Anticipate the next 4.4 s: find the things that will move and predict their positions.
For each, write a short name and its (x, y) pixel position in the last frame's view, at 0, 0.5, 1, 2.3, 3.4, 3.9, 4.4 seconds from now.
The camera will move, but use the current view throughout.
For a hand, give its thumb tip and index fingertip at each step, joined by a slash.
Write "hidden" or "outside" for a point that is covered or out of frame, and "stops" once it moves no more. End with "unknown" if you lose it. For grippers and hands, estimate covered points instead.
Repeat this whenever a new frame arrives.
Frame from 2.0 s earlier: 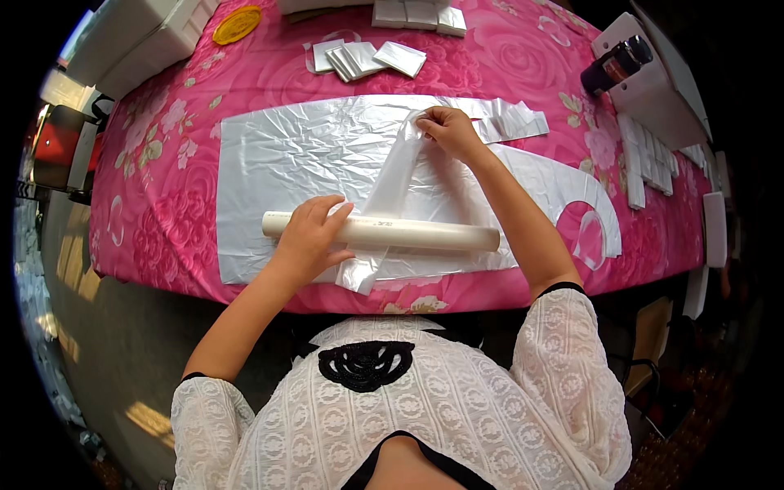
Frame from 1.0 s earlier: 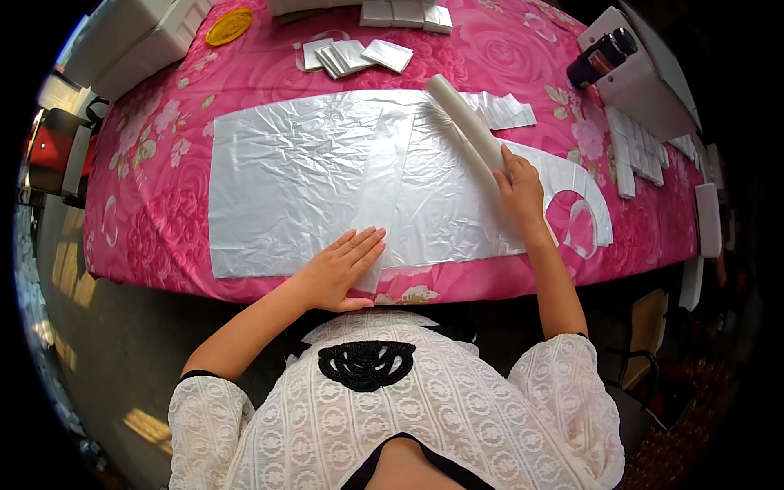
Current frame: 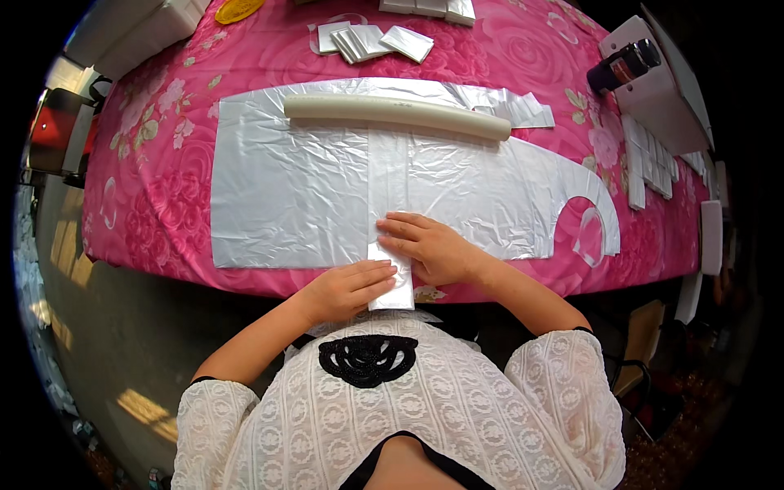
white plastic apron: (390, 213) (390, 204) (388, 181) (387, 195) (356, 217) (330, 269) (414, 45)
left hand: (371, 304)/(391, 283) (374, 234)/(377, 208) (392, 253)/(387, 202) (375, 203)/(357, 170) (321, 304)/(330, 305) (322, 302)/(319, 290) (318, 295)/(318, 279)
right hand: (410, 259)/(383, 237) (406, 224)/(401, 216) (401, 209)/(413, 187) (404, 201)/(408, 208) (327, 236)/(326, 194) (346, 263)/(346, 255) (419, 52)/(433, 37)

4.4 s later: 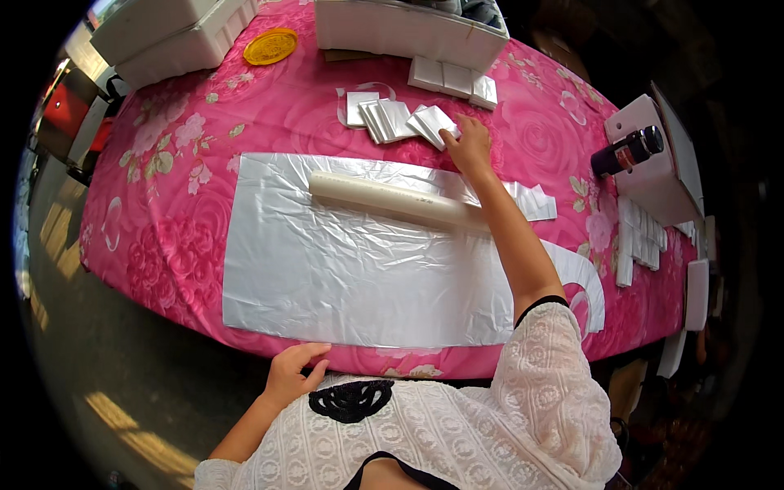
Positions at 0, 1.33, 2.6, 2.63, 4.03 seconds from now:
cream plastic pipe: (414, 203) (457, 280) (468, 282) (468, 282) (458, 282)
white plastic apron: (394, 254) (394, 254) (394, 254) (394, 254) (430, 242)
left hand: (325, 364)/(327, 350) (467, 320)/(477, 280) (416, 291)/(436, 262) (424, 293)/(442, 261) (443, 296)/(449, 256)
right hand: (441, 132)/(456, 117) (547, 285)/(555, 286) (447, 377)/(458, 377) (447, 377)/(457, 377) (626, 186)/(619, 177)

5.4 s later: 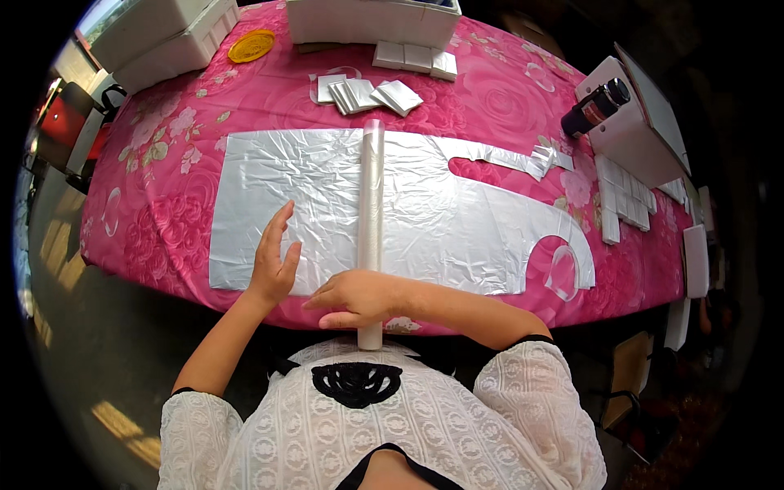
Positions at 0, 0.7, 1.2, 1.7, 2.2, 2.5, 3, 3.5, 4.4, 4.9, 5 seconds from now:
cream plastic pipe: (370, 233) (244, 224) (257, 211) (330, 201) (332, 246) (316, 286) (320, 288) (305, 324) (369, 242) (479, 198) (442, 217)
white plastic apron: (370, 202) (242, 199) (252, 174) (336, 176) (343, 223) (332, 260) (336, 265) (418, 206) (376, 214) (372, 228) (373, 232)
left hand: (299, 247)/(292, 207) (265, 319)/(236, 301) (247, 313)/(290, 296) (328, 311)/(337, 285) (307, 281)/(325, 296) (298, 326)/(307, 335) (303, 337)/(307, 335) (263, 356)/(274, 350) (369, 337)/(375, 285) (362, 334)/(376, 284) (361, 332)/(377, 287)
right hand: (329, 319)/(315, 301) (224, 241)/(213, 212) (235, 190)/(248, 171) (306, 190)/(316, 175) (327, 211)/(334, 203) (411, 161)/(409, 160) (377, 190)/(377, 196) (477, 150)/(475, 154) (380, 215)/(380, 194) (477, 215)/(481, 191) (455, 236)/(452, 210)

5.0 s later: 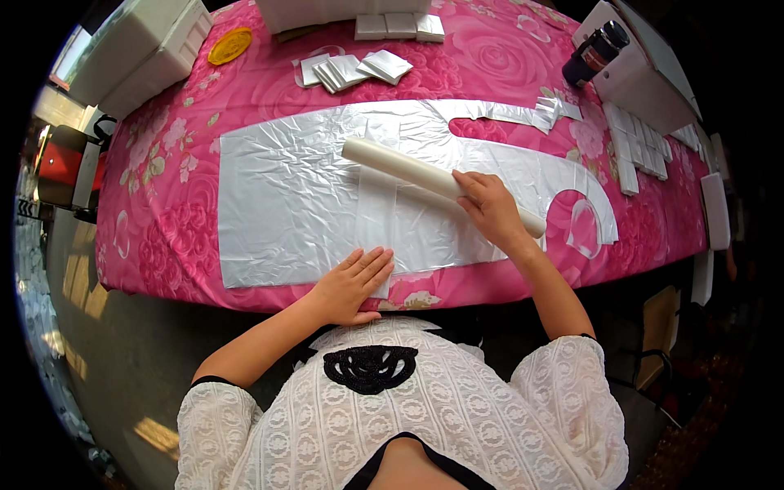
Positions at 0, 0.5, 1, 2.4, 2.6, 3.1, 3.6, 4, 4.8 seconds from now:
cream plastic pipe: (447, 183) (371, 140) (369, 132) stops
white plastic apron: (377, 208) (376, 214) (374, 225) (372, 196) (371, 195) (377, 207) (373, 214) (379, 227) (380, 239)
left hand: (380, 312)/(391, 263) (383, 305)/(401, 280) (375, 312)/(385, 297) unknown
right hand: (463, 200)/(457, 174) (386, 147)/(370, 130) (404, 259)/(375, 244) (387, 216)/(392, 190) (387, 220)/(374, 192) (401, 223)/(383, 214) (387, 220)/(394, 223) (403, 246)/(396, 234) (389, 323)/(371, 282)

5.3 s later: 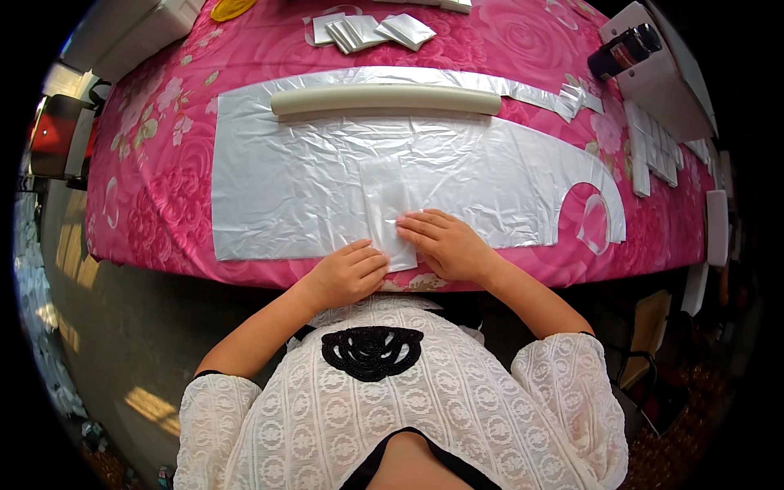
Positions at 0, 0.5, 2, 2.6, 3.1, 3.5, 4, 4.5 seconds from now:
white plastic apron: (388, 216) (389, 218) (392, 193) (298, 297) (395, 51) hidden hidden hidden
stack of folded white aprons: (404, 32) (404, 32) (404, 32) (404, 32) (404, 32) (407, 43) (363, 133) (374, 163)
left hand: (380, 281)/(385, 268) (378, 277)/(381, 263) (409, 234)/(381, 172) (312, 303)/(314, 300) (337, 182)/(335, 156) (372, 156)/(375, 128) (380, 153)/(340, 108) (396, 174)/(367, 145)
right hand: (422, 252)/(402, 229) (414, 241)/(398, 229) (417, 211)/(421, 186) (295, 309)/(280, 282) (410, 58)/(411, 56) (415, 52)/(428, 40) (370, 148)/(375, 115) (375, 176)/(371, 137)

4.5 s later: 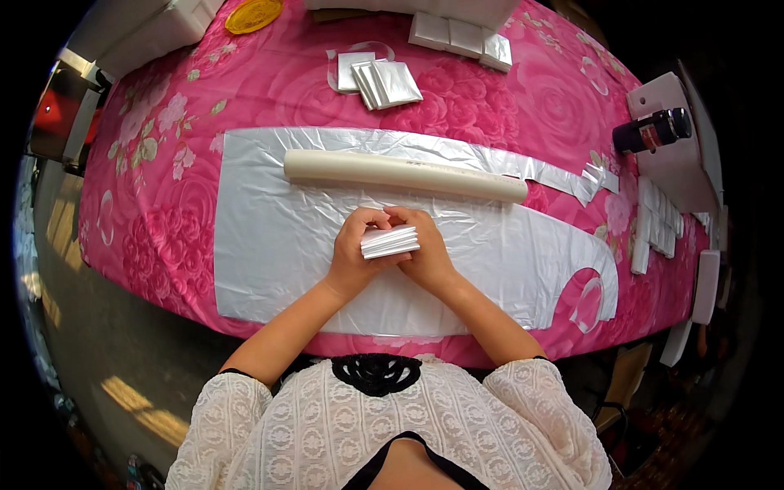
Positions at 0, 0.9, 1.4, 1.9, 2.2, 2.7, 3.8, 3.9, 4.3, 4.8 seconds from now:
stack of folded white aprons: (390, 243) (399, 255) (402, 258) (399, 246) (392, 243) (401, 252) (391, 32) (389, 30) (389, 23) (389, 23)
folded white apron: (397, 83) (397, 83) (416, 82) (404, 233) hidden hidden hidden hidden hidden hidden
left hand: (410, 256)/(384, 221) (401, 261)/(396, 235) (404, 263)/(400, 236) (408, 257)/(392, 220) (405, 258)/(382, 221) (389, 259)/(392, 232) (376, 38)/(372, 40) (377, 37)/(372, 39) (356, 18)/(339, 8) (372, 71)/(346, 69)
right hand: (387, 248)/(388, 210) (420, 137)/(422, 111) (421, 83)/(427, 83) (432, 235)/(411, 224) (413, 276)/(405, 213) (405, 251)/(405, 233) (401, 261)/(403, 242) (401, 260)/(403, 242) (409, 269)/(411, 244) (384, 101)/(400, 80)

